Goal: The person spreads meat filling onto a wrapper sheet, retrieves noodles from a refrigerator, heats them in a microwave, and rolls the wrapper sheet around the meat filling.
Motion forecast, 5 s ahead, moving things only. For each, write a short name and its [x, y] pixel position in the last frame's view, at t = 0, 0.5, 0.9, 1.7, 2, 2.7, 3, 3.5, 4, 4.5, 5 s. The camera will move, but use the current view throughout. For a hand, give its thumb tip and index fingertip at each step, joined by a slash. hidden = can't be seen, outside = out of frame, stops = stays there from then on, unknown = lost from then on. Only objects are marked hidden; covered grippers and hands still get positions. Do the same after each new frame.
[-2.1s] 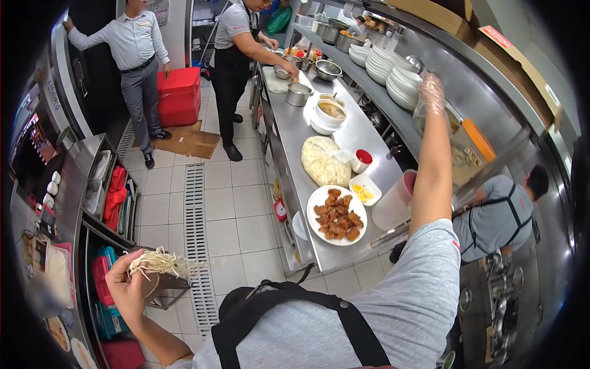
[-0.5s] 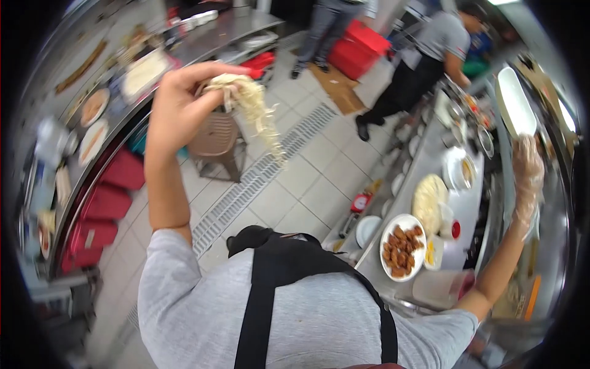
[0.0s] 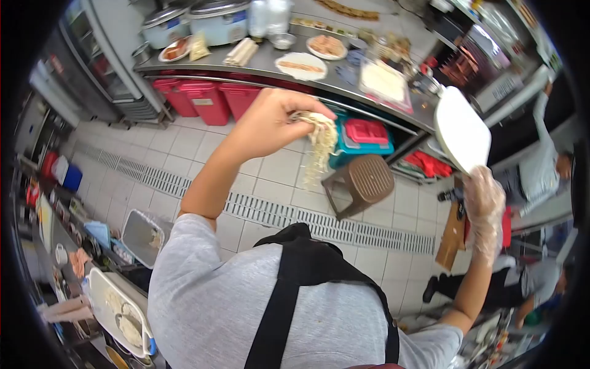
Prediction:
handful of loose noodles: [321, 138] [167, 81] [150, 67] outside [202, 18] [212, 53] [212, 53] [212, 53] [212, 53] [212, 53] hidden
small square white dish: [462, 129] [277, 41] [216, 49] [219, 57] [215, 54] stops
clear plastic bag of noodles: [198, 48] [198, 48] [198, 48] [198, 48] [198, 48] [197, 45] [190, 37] [169, 31] [173, 25] outside outside
black microwave door: hidden hidden hidden hidden hidden hidden hidden outside outside outside [116, 2]
left hand: [310, 123]/[328, 115] [156, 68]/[159, 62] [142, 52]/[144, 48] outside [194, 7]/[198, 3] [196, 44]/[191, 45] [191, 35]/[187, 38] [170, 2]/outside outside outside [106, 14]/[104, 14]
right hand: [472, 177]/[473, 171] [293, 48]/[289, 46] [225, 46]/[223, 46] [211, 57]/[213, 57] [216, 46]/[220, 45] [216, 37]/[219, 38] [196, 37]/[200, 24] [175, 25]/[175, 27] [179, 18]/[181, 20] outside outside

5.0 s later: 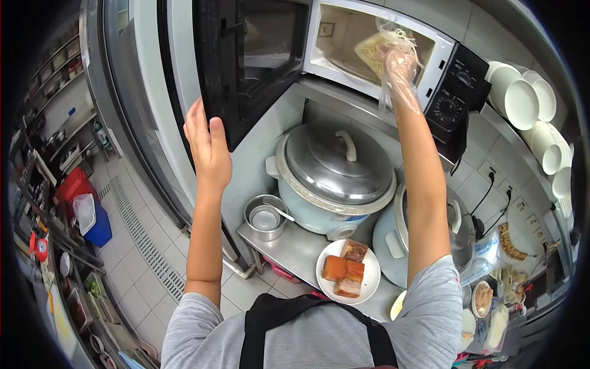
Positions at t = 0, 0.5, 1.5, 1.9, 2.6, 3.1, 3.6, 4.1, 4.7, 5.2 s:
clear plastic bag of noodles: [380, 51] [350, 53] [380, 66] [350, 61] [348, 55] [368, 51] [392, 74] [465, 317] outside outside
black microwave door: [251, 60] [251, 68] [297, 74] [261, 71] [263, 79] [246, 77] [237, 48] stops
left hand: [214, 118]/[203, 97] [229, 135]/[217, 103] [319, 140]/[295, 123] [249, 136]/[228, 118] [236, 135]/[221, 114] [211, 129]/[196, 115] [176, 183]/[169, 171] [437, 297]/[446, 282] [481, 337]/[484, 330] [492, 306]/[492, 303]
right hand: [392, 44]/[390, 39] [369, 65]/[376, 52] [408, 128]/[414, 108] [360, 69]/[334, 50] [345, 49]/[351, 49] [368, 44]/[373, 41] [420, 57]/[413, 61] [458, 330]/[463, 329] outside outside

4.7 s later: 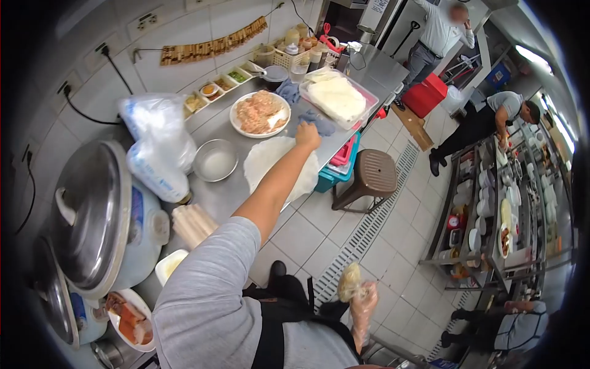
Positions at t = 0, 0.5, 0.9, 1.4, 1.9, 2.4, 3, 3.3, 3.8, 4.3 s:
clear plastic bag of noodles: [350, 282] [350, 285] [353, 268] hidden hidden hidden hidden hidden hidden hidden
blue-gray cloth: [289, 90] [292, 90] [299, 71] hidden hidden hidden hidden hidden hidden hidden
left hand: [318, 136]/[312, 126] [293, 93]/[290, 91] [297, 80]/[291, 80] unknown
right hand: [356, 290]/[361, 289] [356, 290]/[358, 287] [356, 273]/[361, 272] [275, 259]/[273, 257] [225, 294]/[224, 304] [228, 308]/[225, 316] [243, 309]/[240, 316] [237, 305]/[235, 312] [230, 304]/[230, 310] [230, 305]/[231, 309]

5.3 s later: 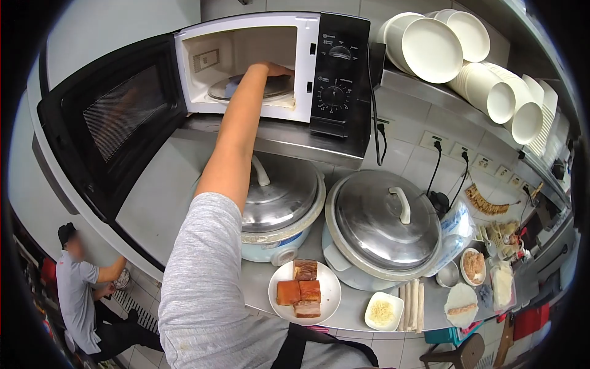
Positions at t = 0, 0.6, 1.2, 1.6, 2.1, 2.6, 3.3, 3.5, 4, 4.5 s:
clear plastic bag of noodles: hidden hidden hidden hidden [306, 247] [225, 72] [238, 73] [239, 77] [196, 99] hidden
black microwave door: [118, 115] [118, 115] [118, 115] [118, 115] [118, 115] [118, 115] [118, 115] [118, 115] [143, 138] [237, 82]
blue-gray cloth: [254, 85] [283, 87] [256, 89] [222, 103] [191, 152] [134, 281] [122, 280] [121, 274] [157, 247] [335, 249]
left hand: [292, 73]/[282, 60] [304, 84]/[305, 69] [250, 101]/[263, 85] [220, 110]/[234, 90] [187, 174]/[188, 138] [143, 300]/[128, 269] [129, 292]/[111, 264] [123, 279]/[93, 248] [163, 265]/[135, 216] [325, 274]/[342, 210]
right hand: outside [366, 361]/[363, 361] [369, 355]/[367, 355] [379, 357]/[381, 352] [364, 232]/[386, 213] [239, 47]/[245, 41] [258, 60]/[263, 50] [262, 79]/[260, 76] [222, 169]/[231, 166] [328, 269]/[338, 238]

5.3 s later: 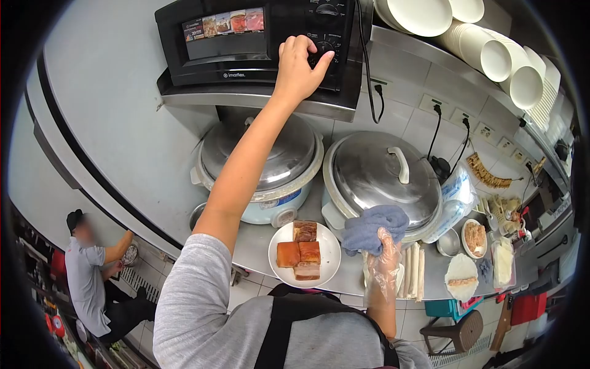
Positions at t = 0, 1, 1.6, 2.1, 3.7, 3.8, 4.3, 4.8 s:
blue-gray cloth: [373, 228] [355, 238] [337, 244] [462, 289] hidden hidden hidden [488, 242]
black microwave timer dial: [323, 51] [323, 49] [337, 79] hidden hidden hidden hidden hidden
left hand: [331, 55]/[312, 51] [326, 57]/[322, 51] [297, 163]/[284, 137] [193, 226]/[187, 222] outside outside outside [282, 365]/[278, 366]
right hand: [381, 230]/[385, 214] [360, 240]/[367, 222] [350, 249]/[355, 226] [471, 285]/[472, 287] [276, 338]/[276, 333] [263, 344]/[264, 337] [326, 359]/[328, 358] outside

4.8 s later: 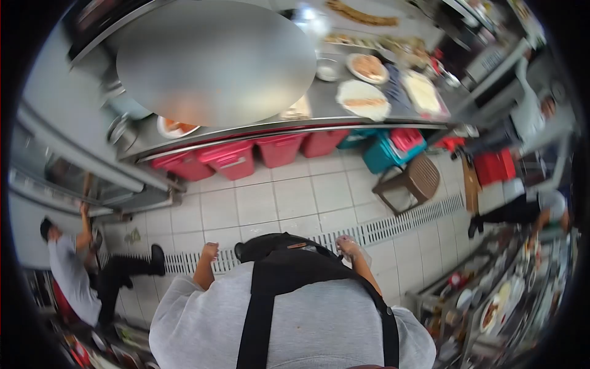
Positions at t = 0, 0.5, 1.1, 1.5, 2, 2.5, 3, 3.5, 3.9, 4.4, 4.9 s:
left hand: [218, 243]/[218, 247] [311, 172]/[310, 170] [354, 105]/[348, 88] [355, 108]/[347, 89] [353, 105]/[344, 84] [356, 105]/[349, 82] [360, 105]/[356, 83] [355, 106]/[351, 83] [353, 105]/[348, 87] [348, 103]/[348, 100] [355, 102]/[351, 89]
right hand: [334, 240]/[334, 242] [377, 162]/[375, 160] [378, 103]/[374, 88] [383, 102]/[377, 94] [375, 105]/[369, 90] [380, 104]/[374, 90] [382, 104]/[377, 89] [382, 105]/[377, 88] [382, 103]/[377, 88] [383, 101]/[380, 88] [377, 101]/[374, 82]

